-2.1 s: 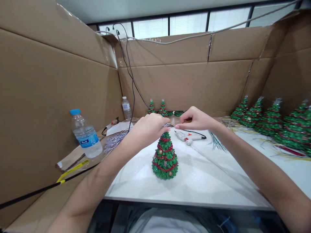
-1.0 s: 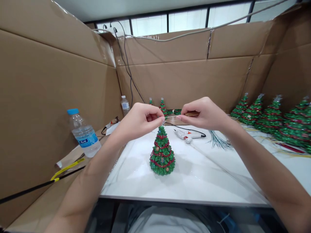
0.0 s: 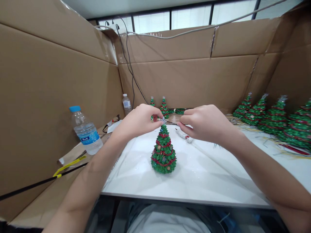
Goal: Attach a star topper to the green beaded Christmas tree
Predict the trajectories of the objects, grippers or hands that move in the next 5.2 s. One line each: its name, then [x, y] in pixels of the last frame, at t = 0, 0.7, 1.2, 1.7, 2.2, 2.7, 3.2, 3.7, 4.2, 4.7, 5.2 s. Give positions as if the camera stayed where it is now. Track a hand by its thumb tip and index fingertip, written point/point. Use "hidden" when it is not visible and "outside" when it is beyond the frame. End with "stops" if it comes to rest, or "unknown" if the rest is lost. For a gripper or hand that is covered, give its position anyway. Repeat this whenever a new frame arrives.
wooden-handled awl: [178, 123] [185, 121] [186, 120] [186, 120] [186, 120] [186, 120] [186, 121] [187, 121] [186, 120] stops
left hand: [162, 123]/[161, 122] [163, 124]/[160, 123] [163, 123]/[166, 113] [163, 124]/[162, 128] [163, 124]/[161, 127] [161, 124]/[160, 127] [162, 125]/[161, 126] [165, 127]/[160, 127] [164, 123]/[163, 127] [159, 120]/[157, 123] [148, 114]/[145, 120]
right hand: [182, 122]/[190, 128] [179, 122]/[188, 127] [180, 122]/[189, 128] [180, 122]/[187, 127] [180, 123]/[188, 127] [180, 123]/[186, 127] [181, 123]/[185, 127] [180, 124]/[186, 129] [179, 121]/[186, 125] [177, 117]/[180, 121] [179, 120]/[183, 123]

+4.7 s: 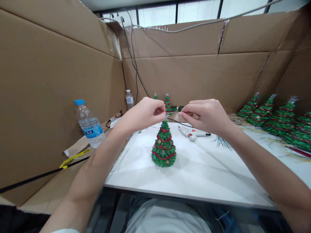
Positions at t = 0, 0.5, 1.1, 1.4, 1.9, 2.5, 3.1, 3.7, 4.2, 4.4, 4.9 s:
left hand: [164, 116]/[162, 119] [153, 110]/[149, 116] [158, 115]/[163, 120] [165, 117]/[161, 122] stops
right hand: [183, 113]/[185, 118] [184, 116]/[188, 121] [183, 117]/[189, 123] [182, 118]/[189, 124] [176, 121]/[182, 124] [179, 118]/[187, 123] [173, 122]/[181, 125] [186, 118]/[191, 122] [185, 117]/[191, 121] [185, 117]/[192, 122] [177, 119]/[188, 120]

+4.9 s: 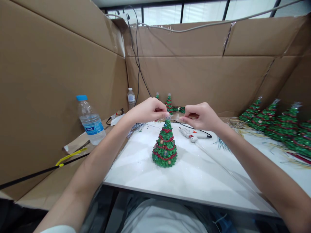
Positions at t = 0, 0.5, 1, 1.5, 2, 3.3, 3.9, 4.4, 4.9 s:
wooden-handled awl: [190, 116] [191, 118] [190, 117] [191, 117] [180, 119] [182, 115] [181, 120] [181, 120] hidden
left hand: [170, 116]/[162, 122] [169, 118]/[165, 121] [168, 118]/[165, 122] [168, 118]/[166, 120] [169, 118]/[164, 122] [168, 119]/[165, 121] [168, 119]/[165, 120] [168, 119]/[165, 118] [170, 124]/[166, 117]
right hand: [180, 120]/[191, 121] [184, 117]/[195, 121] [182, 119]/[192, 122] [182, 118]/[192, 121] [190, 120]/[194, 127] [178, 121]/[189, 119] [176, 122]/[186, 122] stops

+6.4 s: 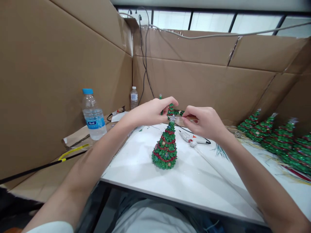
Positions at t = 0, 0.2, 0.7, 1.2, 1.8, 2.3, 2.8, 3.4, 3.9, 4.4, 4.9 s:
wooden-handled awl: [189, 118] [189, 117] [193, 95] [199, 118] [189, 125] [186, 118] [193, 110] [191, 115] [189, 119] [190, 123] [195, 116]
left hand: [165, 118]/[176, 109] [163, 113]/[173, 106] [162, 114]/[175, 111] [161, 117]/[173, 116] [167, 115]/[173, 117] [172, 117]/[169, 122] [171, 118]/[171, 121] [170, 117]/[170, 119] [170, 117]/[169, 120] [171, 116]/[169, 120] [170, 116]/[167, 121]
right hand: [185, 119]/[186, 121] [184, 122]/[182, 120] [188, 87]/[182, 102] [204, 112]/[193, 118] [181, 124]/[177, 126] [176, 117]/[176, 123] [188, 105]/[184, 114] [193, 106]/[188, 115] [188, 111]/[186, 119] [188, 112]/[187, 122] [189, 115]/[192, 116]

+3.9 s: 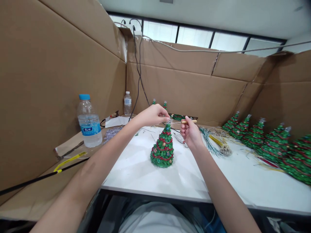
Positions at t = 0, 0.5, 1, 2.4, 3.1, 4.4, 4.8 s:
wooden-handled awl: [185, 122] [186, 125] [191, 119] [191, 118] [187, 116] [184, 119] [181, 121]
right hand: [184, 114]/[183, 122] [184, 115]/[184, 124] [186, 118]/[188, 119] [182, 117]/[185, 125] [186, 110]/[188, 118] [187, 116]/[186, 120] [184, 117]/[188, 129]

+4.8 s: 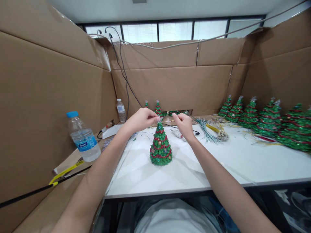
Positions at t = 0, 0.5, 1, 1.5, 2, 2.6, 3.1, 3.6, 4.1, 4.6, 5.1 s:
wooden-handled awl: [172, 118] [169, 122] [166, 122] [164, 124] hidden hidden [169, 122] stops
left hand: [160, 119]/[155, 126] [160, 119]/[155, 126] [160, 119]/[152, 125] [160, 119]/[151, 124] [161, 119]/[152, 125] [160, 119]/[155, 126] [159, 119]/[158, 122] [160, 119]/[158, 120] [158, 114]/[157, 116] [156, 113]/[153, 117] [155, 111]/[151, 118]
right hand: [173, 114]/[180, 124] [169, 119]/[177, 128] [167, 121]/[171, 128] [165, 124]/[169, 132] [160, 126]/[161, 130] [159, 124]/[161, 128] [170, 116]/[173, 124] [169, 115]/[172, 125] stops

